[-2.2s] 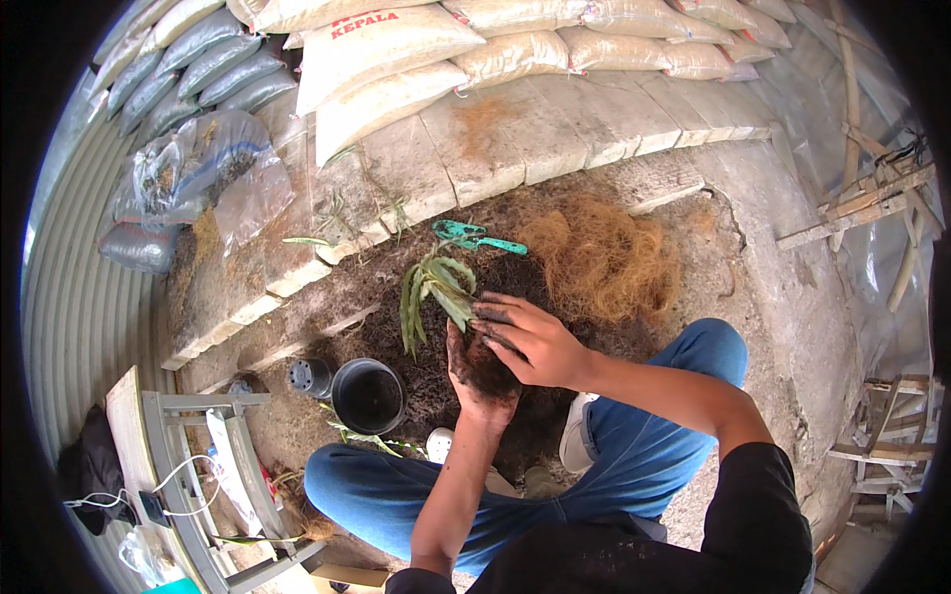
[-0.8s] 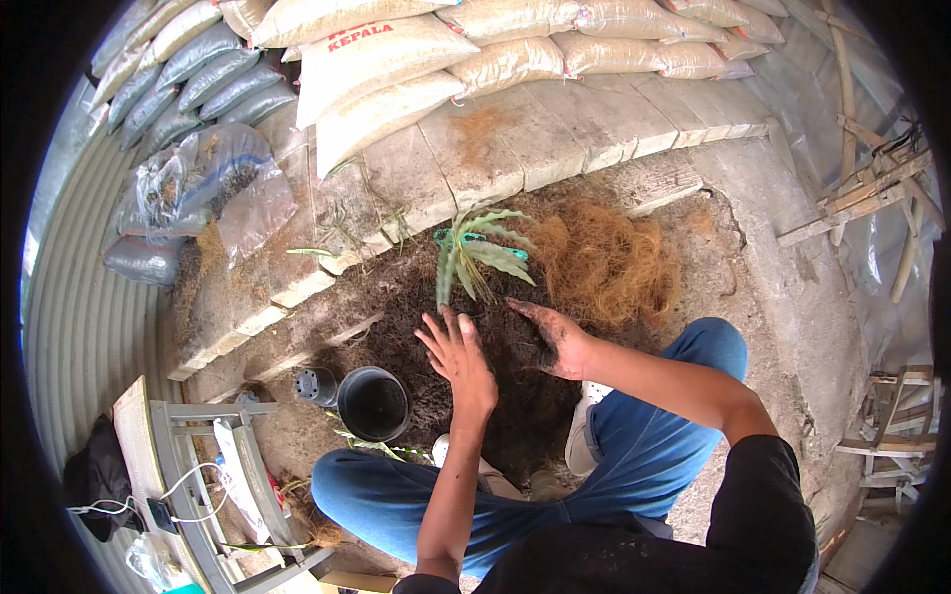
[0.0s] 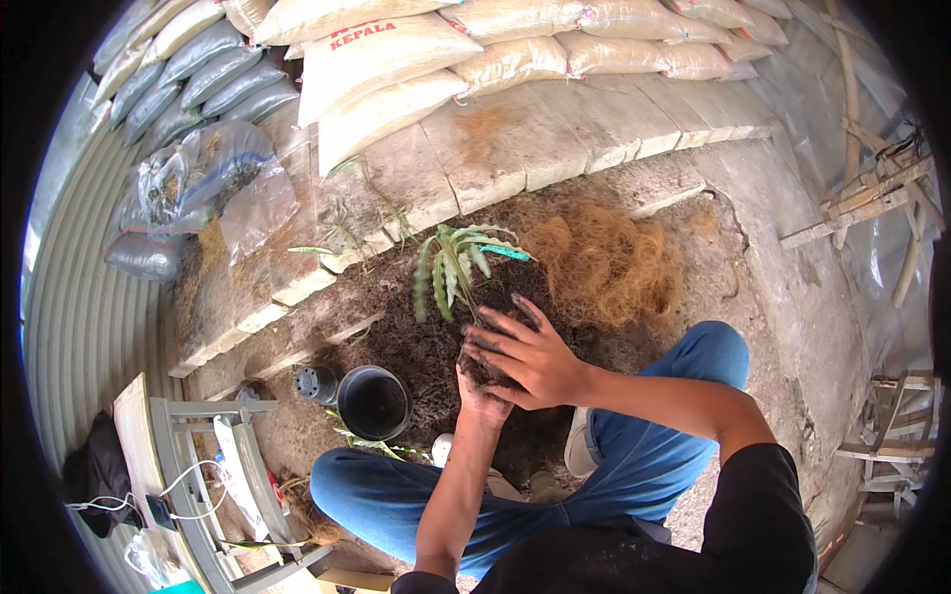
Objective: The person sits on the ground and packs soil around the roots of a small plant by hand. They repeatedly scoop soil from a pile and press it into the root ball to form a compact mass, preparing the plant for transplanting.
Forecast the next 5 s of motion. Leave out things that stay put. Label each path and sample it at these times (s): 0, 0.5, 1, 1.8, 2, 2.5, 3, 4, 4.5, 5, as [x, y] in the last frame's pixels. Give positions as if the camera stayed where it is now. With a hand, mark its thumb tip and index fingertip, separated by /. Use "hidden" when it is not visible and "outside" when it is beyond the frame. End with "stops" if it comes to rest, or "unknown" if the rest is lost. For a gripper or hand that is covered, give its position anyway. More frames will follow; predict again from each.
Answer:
small leafy plant with soil root ball: [477, 324] [477, 323] [471, 327] [438, 354] [440, 351] [437, 354] [437, 349] [422, 352] [430, 348] [441, 339]
left hand: [469, 339]/[490, 319] [468, 346]/[491, 330] [469, 345]/[486, 331] [430, 354]/[447, 348] [432, 351]/[448, 345] [428, 352]/[444, 346] [432, 348]/[447, 342] [422, 345]/[433, 340] [424, 345]/[436, 338] [431, 339]/[453, 327]
right hand: [491, 382]/[471, 348] [491, 383]/[475, 362] [490, 375]/[471, 361] [499, 324]/[509, 296] [510, 331]/[514, 308] [519, 360]/[516, 343] [526, 369]/[523, 355] [521, 290]/[515, 289] [524, 285]/[515, 277] [519, 297]/[498, 278]

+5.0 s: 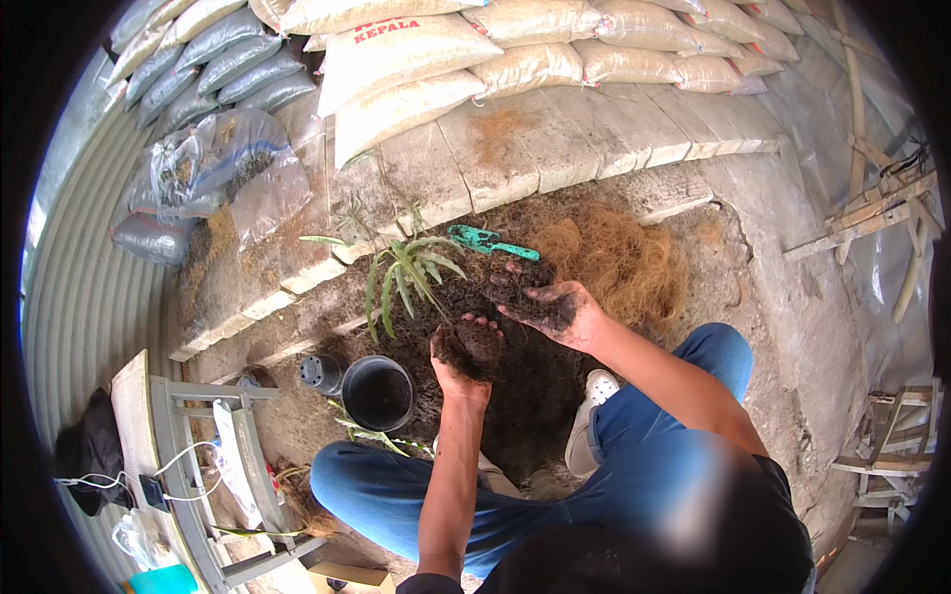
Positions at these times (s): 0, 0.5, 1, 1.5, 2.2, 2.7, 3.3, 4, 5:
small leafy plant with soil root ball: [453, 328] [462, 328] [466, 336] [468, 336] [476, 324] [487, 322] stops
left hand: [443, 328]/[466, 317] [446, 325]/[478, 314] [455, 335]/[479, 328] [451, 336]/[478, 324] [450, 322]/[481, 297] [478, 333]/[499, 314] [484, 339]/[504, 331] [477, 330]/[500, 317] [483, 333]/[502, 319]
right hand: [534, 289]/[514, 270] [537, 276]/[515, 269] [525, 294]/[505, 294] [522, 294]/[504, 288] [498, 346]/[481, 299] [501, 355]/[484, 336] [514, 361]/[494, 349] [503, 361]/[489, 344] [505, 360]/[491, 342]

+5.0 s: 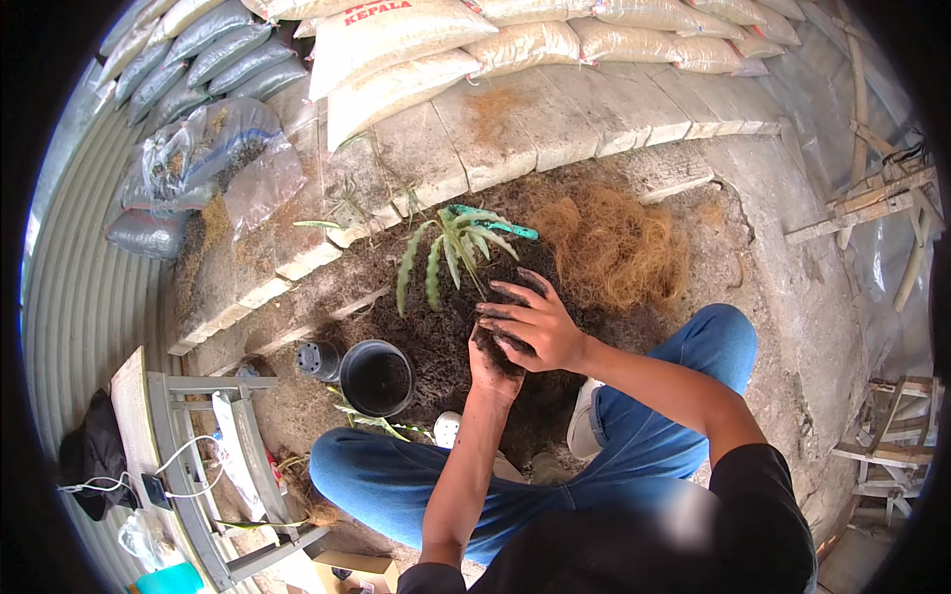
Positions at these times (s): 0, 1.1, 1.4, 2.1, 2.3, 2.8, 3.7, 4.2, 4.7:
small leafy plant with soil root ball: [490, 304] [482, 316] [473, 308] [481, 302] [478, 303] [483, 303] [451, 316] [445, 328] [446, 328]
left hand: [480, 315]/[500, 301] [470, 315]/[492, 294] [441, 312]/[486, 287] [442, 313]/[464, 294] [454, 307]/[478, 287] [474, 315]/[493, 300] [437, 314]/[456, 303] [436, 323]/[452, 314] [435, 323]/[450, 314]
right hand: [504, 343]/[489, 324] [507, 335]/[486, 285] [507, 312]/[499, 271] [513, 291]/[498, 287] [495, 320]/[495, 298] [497, 355]/[480, 328] [543, 347]/[542, 320] [513, 301]/[522, 272] [508, 297]/[519, 278]

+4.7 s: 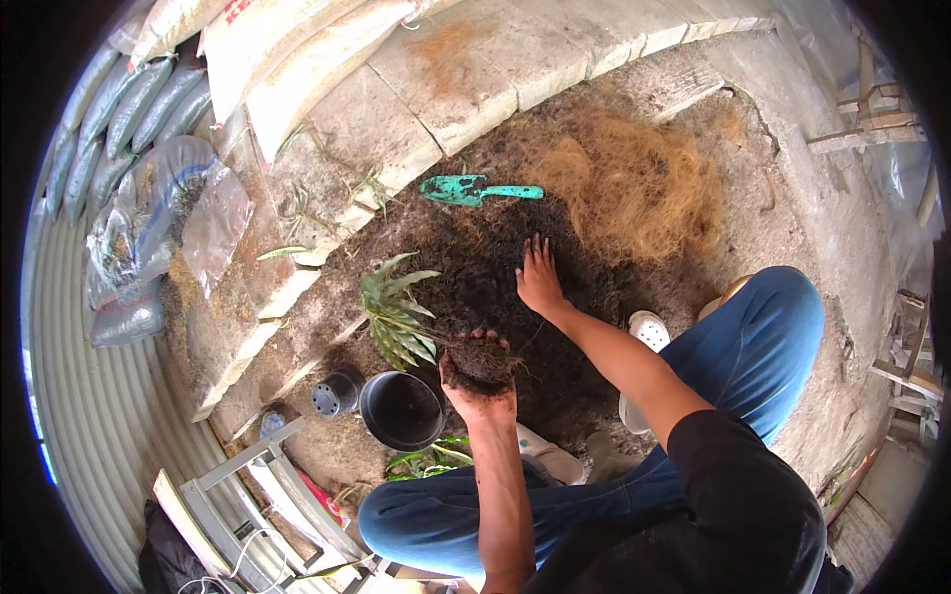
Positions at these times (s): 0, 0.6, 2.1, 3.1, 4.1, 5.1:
small leafy plant with soil root ball: [462, 353] [460, 356] [459, 357] [492, 345] [507, 342] [528, 338]
left hand: [447, 351]/[462, 335] [445, 354]/[458, 338] [440, 360]/[457, 340] [469, 345]/[499, 322] [486, 342]/[514, 320] [502, 344]/[528, 308]
right hand: [521, 269]/[528, 243] [510, 268]/[524, 240] [569, 238]/[539, 233] [586, 282]/[557, 272] [576, 301]/[552, 281] [560, 351]/[541, 317]

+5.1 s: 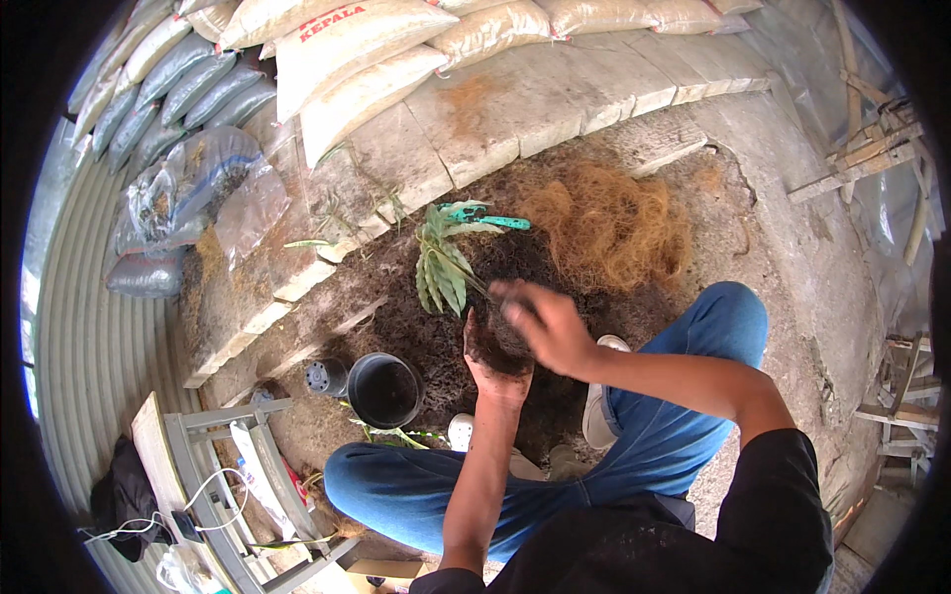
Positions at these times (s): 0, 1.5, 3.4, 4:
left hand: [473, 315]/[496, 290] [499, 336]/[520, 317] [441, 317]/[484, 283] [461, 309]/[484, 293]
right hand: [512, 315]/[502, 291] [516, 368]/[502, 357] [505, 324]/[504, 300] [504, 345]/[493, 302]

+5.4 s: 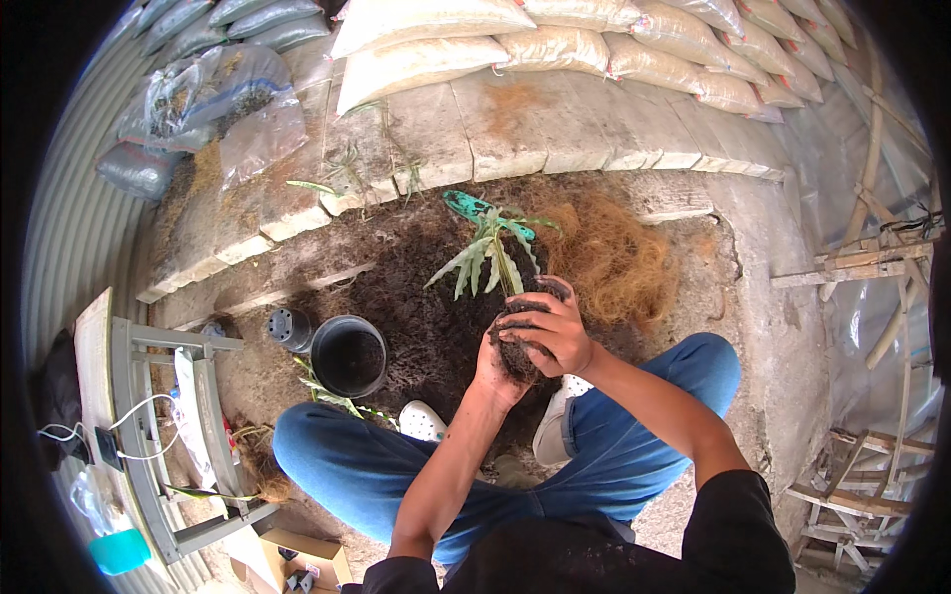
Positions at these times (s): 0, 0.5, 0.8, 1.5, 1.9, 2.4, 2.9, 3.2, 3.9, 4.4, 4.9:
small leafy plant with soil root ball: [516, 310] [511, 306] [504, 308] [502, 303] [478, 297] [488, 298] [486, 296] [489, 299] [480, 304] [432, 303] [410, 309]
left hand: [504, 315]/[526, 301] [494, 312]/[518, 297] [491, 307]/[516, 295] [468, 299]/[500, 288] [445, 290]/[489, 274] [477, 284]/[502, 278] [461, 289]/[489, 280] [469, 298]/[492, 287] [462, 296]/[485, 284] [414, 296]/[438, 284] [395, 303]/[414, 287]
right hand: [523, 346]/[507, 332] [505, 356]/[499, 328] [504, 361]/[494, 326] [511, 352]/[501, 294] [504, 309]/[492, 299] [503, 314]/[497, 306] [494, 334]/[512, 297] [497, 352]/[491, 307] [517, 318]/[507, 280] [520, 372]/[533, 359] [479, 348]/[488, 326]

